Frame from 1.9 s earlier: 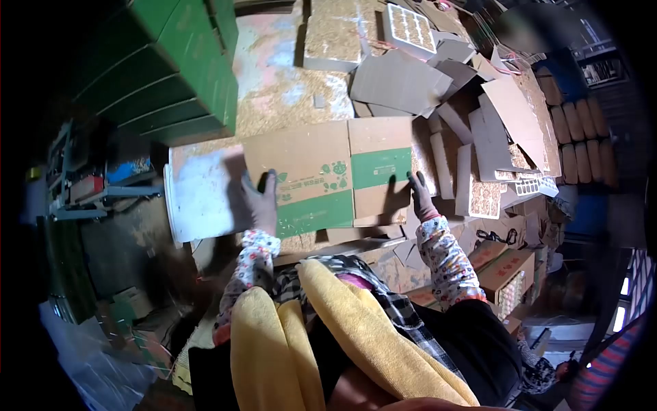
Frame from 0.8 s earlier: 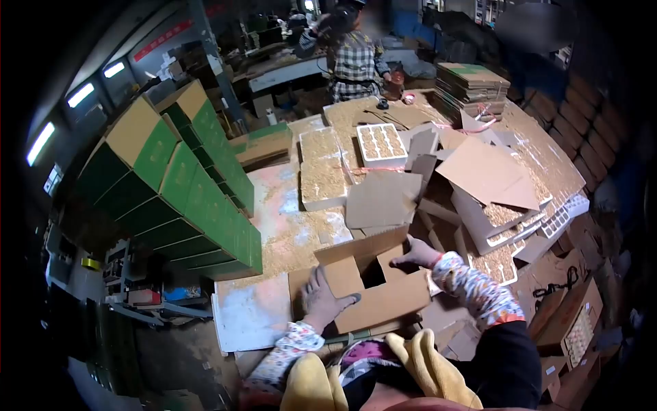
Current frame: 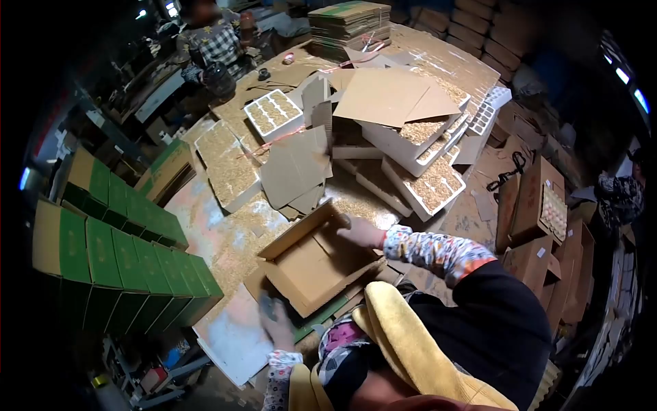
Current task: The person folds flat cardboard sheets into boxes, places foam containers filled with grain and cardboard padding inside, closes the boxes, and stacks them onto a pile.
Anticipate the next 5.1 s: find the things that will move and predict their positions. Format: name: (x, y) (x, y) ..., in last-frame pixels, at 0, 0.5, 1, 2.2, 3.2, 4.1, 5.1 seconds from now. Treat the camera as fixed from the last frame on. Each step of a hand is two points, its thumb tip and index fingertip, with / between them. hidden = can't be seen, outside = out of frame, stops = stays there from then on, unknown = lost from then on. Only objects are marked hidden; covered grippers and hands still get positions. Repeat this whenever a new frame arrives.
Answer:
green and brown cardboard box: (318, 257) (306, 265) (303, 266) (311, 249) (306, 247) hidden hidden
green and brown cardboard box: (334, 308) (334, 308) (334, 308) (334, 308) (334, 308) (334, 308) (314, 257)
bunch of brown cardboard sheets: (395, 98) (365, 93) (291, 77) stops
foam container of grain: (413, 139) (413, 139) (397, 117) (314, 253) hidden hidden hidden
cardboard padding sheet: (296, 164) (296, 164) (296, 164) (293, 163) (309, 251) hidden hidden
left hand: (286, 303)/(269, 292) (267, 270)/(249, 251) (261, 270)/(246, 252) (268, 260)/(252, 253) (283, 266)/(267, 256) unknown
right hand: (339, 235)/(343, 218) (405, 99)/(399, 75) (420, 129)/(418, 128) (321, 135)/(337, 121) (341, 208)/(328, 199) (60, 160)/(62, 159) (361, 208)/(363, 205)

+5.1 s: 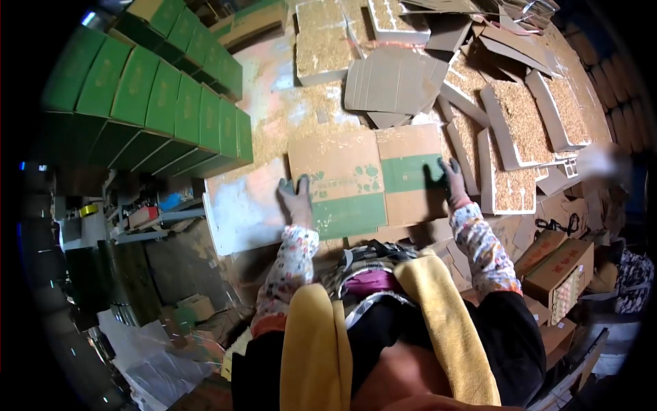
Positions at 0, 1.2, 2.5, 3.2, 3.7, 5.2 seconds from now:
green and brown cardboard box: (370, 180) (376, 191) (372, 181) (358, 192) (374, 221) (346, 195)
foam container of grain: (560, 111) (560, 111) (562, 112) (419, 139) (372, 157) hidden
cardboard padding sheet: (390, 80) (390, 80) (390, 80) (390, 80) (390, 80) (365, 173)
left hand: (304, 177)/(286, 175) (350, 179)/(314, 154) (316, 161)/(308, 148) (314, 132)/(336, 131) (307, 130)/(321, 131) (319, 165)/(307, 151)
right hand: (439, 160)/(441, 157) (420, 124)/(413, 116) (555, 145)/(571, 140) (467, 196)/(465, 166) (425, 178)/(418, 176) (319, 208)/(330, 198)

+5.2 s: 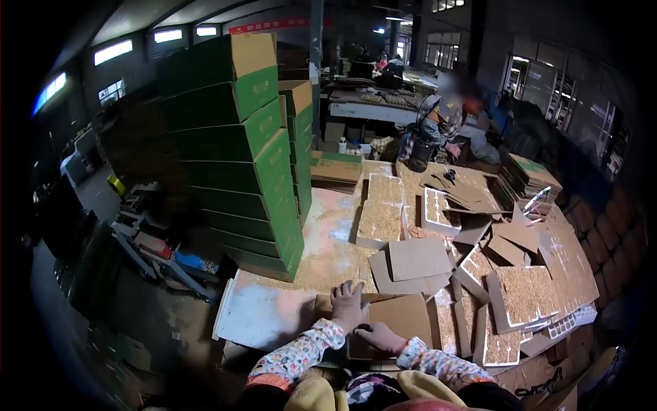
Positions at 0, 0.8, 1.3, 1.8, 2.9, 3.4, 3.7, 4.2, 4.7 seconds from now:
green and brown cardboard box: (388, 327) (396, 316) (360, 324) (244, 281) (257, 269) stops
green and brown cardboard box: (367, 362) (367, 362) (367, 362) (367, 362) (357, 309) (397, 316) (421, 307) (401, 319) (387, 333)
left hand: (367, 304)/(362, 291) (360, 311)/(346, 299) (334, 320)/(328, 319) (222, 307)/(230, 306) (259, 318)/(257, 315) (342, 310)/(338, 302) (341, 291)/(332, 282) (393, 355)/(385, 347) (366, 325)/(346, 305)
right hand: (357, 334)/(364, 331) (439, 311)/(435, 305) (402, 319)/(397, 323) (277, 287)/(283, 286) (346, 299)/(355, 291) (450, 311)/(465, 310) (468, 293)/(468, 290) (421, 297)/(435, 285) (406, 335)/(416, 308)

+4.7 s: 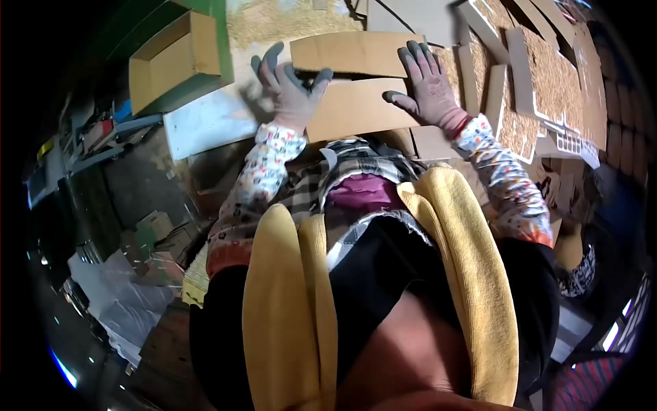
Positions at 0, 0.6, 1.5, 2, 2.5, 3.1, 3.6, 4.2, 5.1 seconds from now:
green and brown cardboard box: (357, 84) (378, 63) (375, 56) (373, 100) (367, 46) (381, 53) (367, 52) (362, 61) (149, 63)
foam container of grain: (539, 77) (539, 77) (549, 76) (413, 40) (361, 62) (361, 62) hidden hidden hidden
cardboard padding sheet: outside outside outside outside outside outside (360, 54) (148, 67) (148, 67)
left hand: (322, 74)/(281, 52) (298, 122)/(293, 89) (317, 52)/(328, 22) (313, 16)/(330, 13) (312, 51)/(291, 28) (318, 43)/(292, 23) (354, 91)/(354, 64) (333, 63)/(318, 60) (145, 128)/(147, 121)
right hand: (391, 86)/(404, 44) (443, 55)/(436, 42) (546, 99)/(542, 95) (472, 61)/(467, 46) (444, 8)/outside (418, 31)/(424, 11) (373, 86)/(380, 56) (394, 64)/(407, 55) (200, 50)/(217, 29)

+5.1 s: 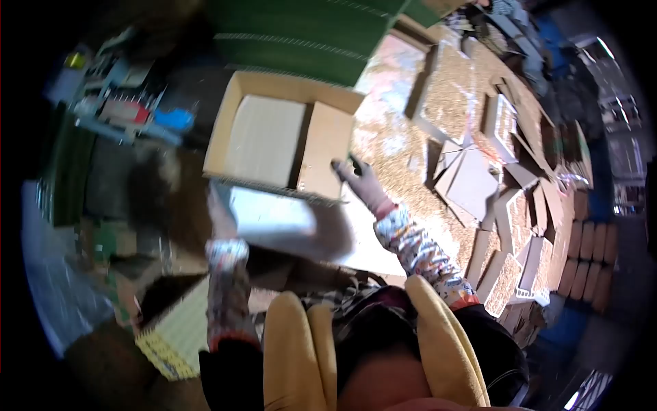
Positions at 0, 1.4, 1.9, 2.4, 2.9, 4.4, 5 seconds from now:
green and brown cardboard box: (282, 136) (298, 149) stops
green and brown cardboard box: hidden hidden hidden hidden hidden (592, 167) (584, 183)
bundle of flattened boxes: (581, 160) (581, 160) (581, 160) (581, 160) (581, 160) (581, 160) (576, 186)
left hand: (214, 187)/(213, 176) outside (462, 409)/(472, 398) outside/(474, 387) (527, 360)/(529, 354) (574, 173)/(572, 159) (563, 172)/(559, 169)
right hand: (343, 174)/(356, 155) outside outside outside (538, 383)/(544, 382) (586, 200)/(581, 197) (583, 211)/(578, 203)

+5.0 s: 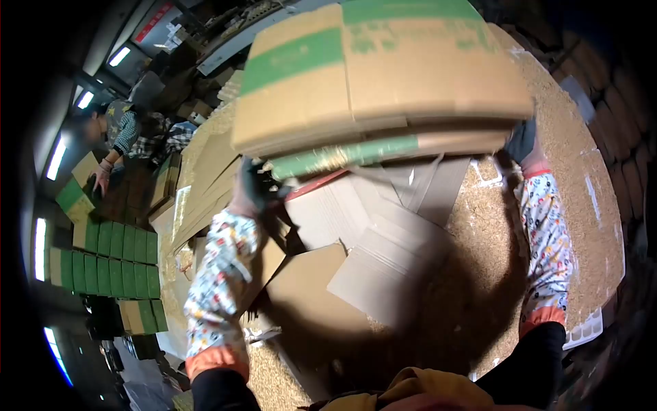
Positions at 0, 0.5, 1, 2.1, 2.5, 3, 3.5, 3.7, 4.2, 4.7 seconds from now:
green and brown cardboard box: (375, 62) (314, 316) outside (192, 356) (173, 363) (144, 362) (153, 348) (155, 358) (164, 348) (167, 339)
bundle of flattened boxes: (378, 98) (320, 330) outside (168, 374) stops
left hand: (265, 157)/(276, 151) (139, 332)/(153, 289) outside (159, 350)/(166, 345) (156, 368)/(149, 351) (117, 350)/(124, 350) (144, 350)/(125, 337) (141, 352)/(122, 339) (151, 355)/(143, 346) (139, 331)/(131, 321)
right hand: (535, 103)/(503, 101) (590, 313)/(564, 288) outside (207, 385)/(220, 381) (186, 397)/(197, 393) (139, 387)/(145, 384) (133, 355)/(144, 354) (155, 383)/(145, 366) (151, 360)/(152, 348) (249, 405)/outside

